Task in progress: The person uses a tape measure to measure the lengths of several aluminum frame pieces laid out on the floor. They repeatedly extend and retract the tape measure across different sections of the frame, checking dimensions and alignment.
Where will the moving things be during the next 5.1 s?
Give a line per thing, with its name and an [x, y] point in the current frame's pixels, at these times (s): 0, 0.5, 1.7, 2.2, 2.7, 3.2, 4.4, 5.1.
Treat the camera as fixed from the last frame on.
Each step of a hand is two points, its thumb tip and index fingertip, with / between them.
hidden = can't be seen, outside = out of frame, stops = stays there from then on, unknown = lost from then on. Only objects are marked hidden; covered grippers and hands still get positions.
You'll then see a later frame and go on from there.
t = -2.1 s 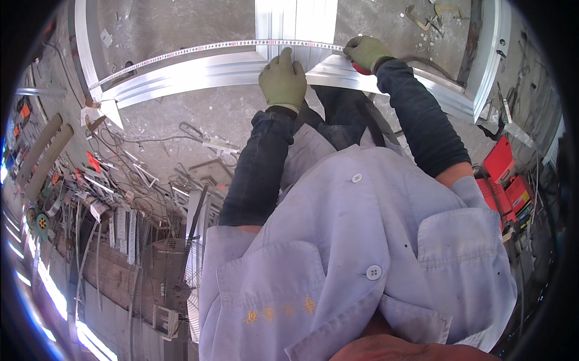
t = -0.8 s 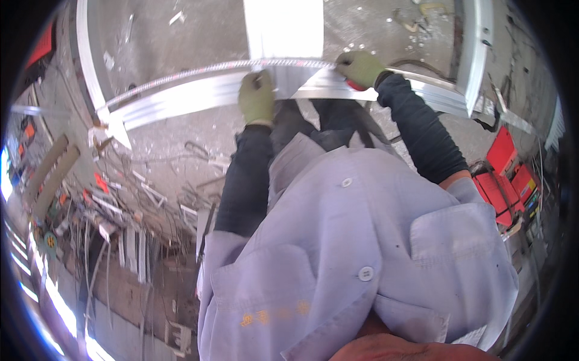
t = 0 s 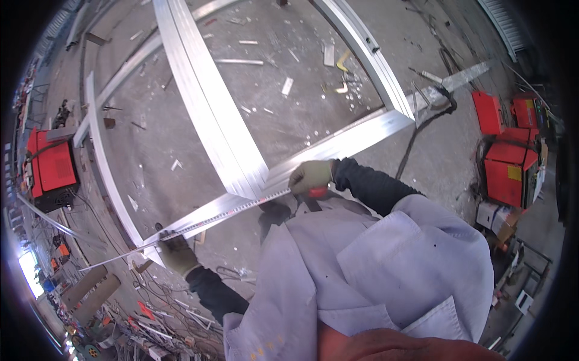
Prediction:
red tape measure: [316, 190] [310, 226] [221, 280] [187, 300] [155, 308] [128, 295] [71, 225] [61, 169]
left hand: [159, 241]/[161, 230] [178, 264]/[178, 259] [229, 321]/[231, 314] [204, 331]/[206, 325] [200, 322]/[198, 321] [166, 318]/[166, 317] [93, 253]/[94, 252] [52, 175]/[55, 175]
right hand: [295, 192]/[295, 191] [287, 230]/[288, 228] [212, 285]/[218, 283] [177, 300]/[182, 299] [147, 308]/[151, 307] [121, 291]/[123, 290] [67, 216]/[69, 216] [59, 160]/[62, 159]

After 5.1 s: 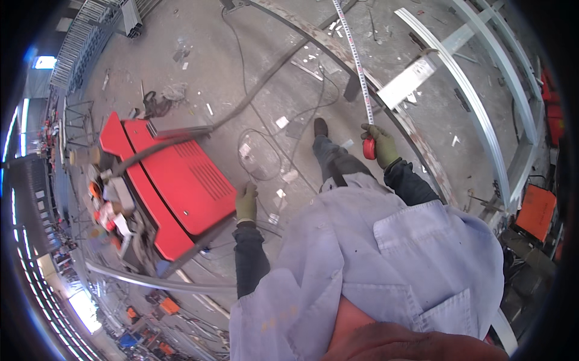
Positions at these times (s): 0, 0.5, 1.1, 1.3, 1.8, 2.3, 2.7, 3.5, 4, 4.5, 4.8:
red tape measure: [369, 148] [335, 60] [319, 1] outside outside outside outside outside outside outside outside
long ribbed aluminum profile: [503, 65] [503, 65] [503, 65] [503, 65] [503, 65] [503, 65] [503, 65] [503, 65] [503, 65] outside [477, 4]
left hand: [250, 184]/[253, 184] [240, 149]/[242, 153] [213, 53]/[212, 59] [220, 32]/[219, 38] [221, 14]/[222, 18] [236, 10]/[234, 14] outside outside outside outside outside
right hand: [372, 126]/[362, 127] [337, 42]/[331, 46] outside outside outside outside outside outside outside outside outside

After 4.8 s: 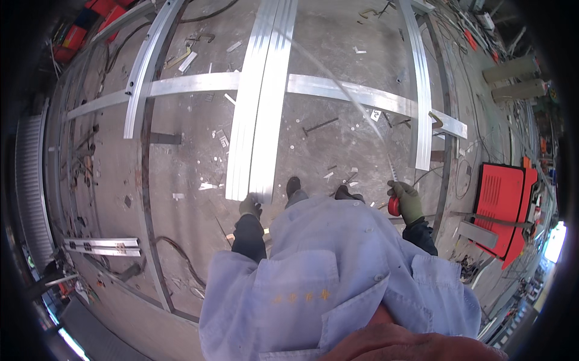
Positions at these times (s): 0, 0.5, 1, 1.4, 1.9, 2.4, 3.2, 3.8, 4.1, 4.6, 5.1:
red tape measure: [394, 206] [381, 215] [383, 218] [386, 230] [403, 256] [416, 219] [316, 195] [277, 154] [286, 143] [227, 137] [218, 141]
long ribbed aluminum profile: [273, 90] [271, 100] [265, 111] [276, 102] [276, 102] [276, 102] [276, 102] [276, 102] [276, 102] [276, 102] [250, 148]
left hand: [254, 196]/[254, 195] [257, 198]/[255, 198] [256, 196]/[257, 197] [246, 197]/[248, 199] [293, 113]/[310, 116] [341, 128]/[346, 130] [337, 185]/[333, 187] [288, 153]/[283, 151] [298, 143]/[294, 143] [239, 135]/[235, 136] [226, 139]/[224, 140]
right hand: [396, 184]/[389, 184] [381, 198]/[376, 199] [384, 199]/[378, 199] [385, 217]/[380, 220] [397, 240]/[392, 242] [407, 205]/[402, 202] [366, 174]/[358, 170] [369, 150]/[362, 147] [375, 149]/[367, 146] [361, 165]/[349, 165] [273, 170]/[282, 170]

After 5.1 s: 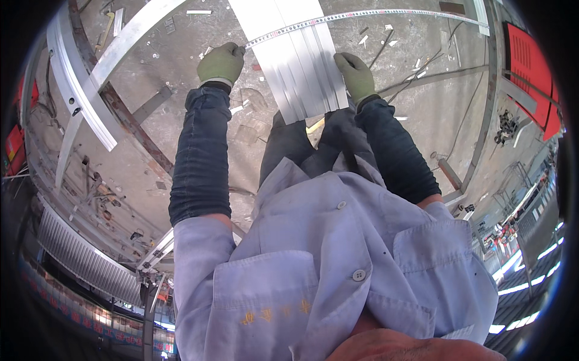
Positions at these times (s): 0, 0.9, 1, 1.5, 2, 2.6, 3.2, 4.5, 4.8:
right hand: [334, 58]/[339, 53] [316, 48]/[324, 47] stops

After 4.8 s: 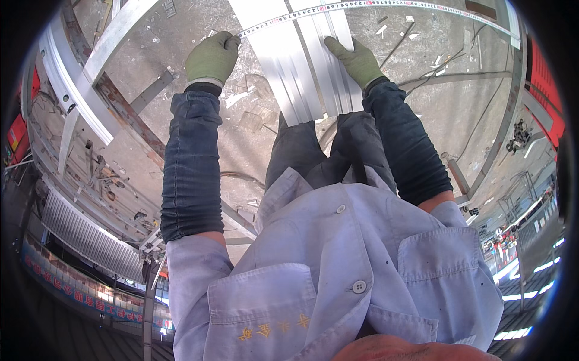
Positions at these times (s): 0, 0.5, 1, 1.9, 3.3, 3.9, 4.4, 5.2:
red tape measure: [223, 46] [224, 46] [223, 46] [223, 46] [224, 44] [219, 34] [215, 25] [216, 26]
left hand: [236, 39]/[228, 40] [235, 38]/[230, 40] [234, 38]/[230, 40] [234, 38]/[229, 41] [235, 35]/[228, 39] [230, 27]/[225, 29] [227, 19]/[221, 19] [228, 19]/[224, 20]
right hand: [327, 42]/[337, 39] [328, 42]/[337, 40] [327, 42]/[338, 40] [327, 41]/[336, 40] [376, 126]/[389, 122] [320, 128]/[329, 115] [288, 114]/[297, 98] [307, 104]/[304, 98]

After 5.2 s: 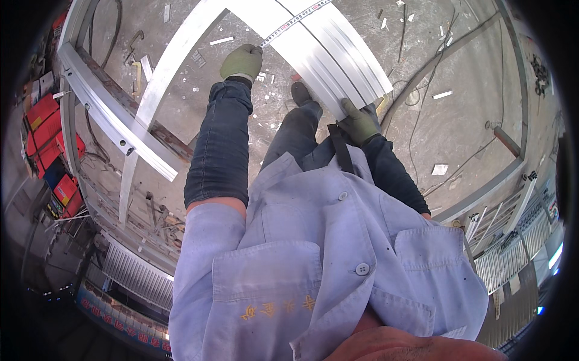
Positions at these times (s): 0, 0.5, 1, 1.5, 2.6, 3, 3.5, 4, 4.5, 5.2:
red tape measure: [250, 57] [249, 56] [248, 55] [248, 55] [251, 58] [246, 66] [256, 70] [266, 72] stops
long ribbed aluminum profile: [308, 52] [306, 49] [309, 45] [313, 41] [324, 41] outside outside [287, 19] [303, 40] [326, 34]
left hand: [258, 49]/[254, 51] [257, 47]/[253, 49] [256, 46]/[251, 49] [256, 47]/[251, 49] [261, 50]/[256, 53] [255, 64]/[250, 62] [265, 62]/[262, 67] [274, 66]/[270, 69] stops
right hand: [346, 100]/[343, 99] [345, 101]/[347, 98] [346, 100]/[347, 96] [347, 99]/[345, 97] [348, 100]/[344, 98] [336, 117]/[342, 95] [345, 101]/[339, 99] [347, 98]/[349, 93] [346, 105]/[348, 100] [346, 99]/[348, 95]

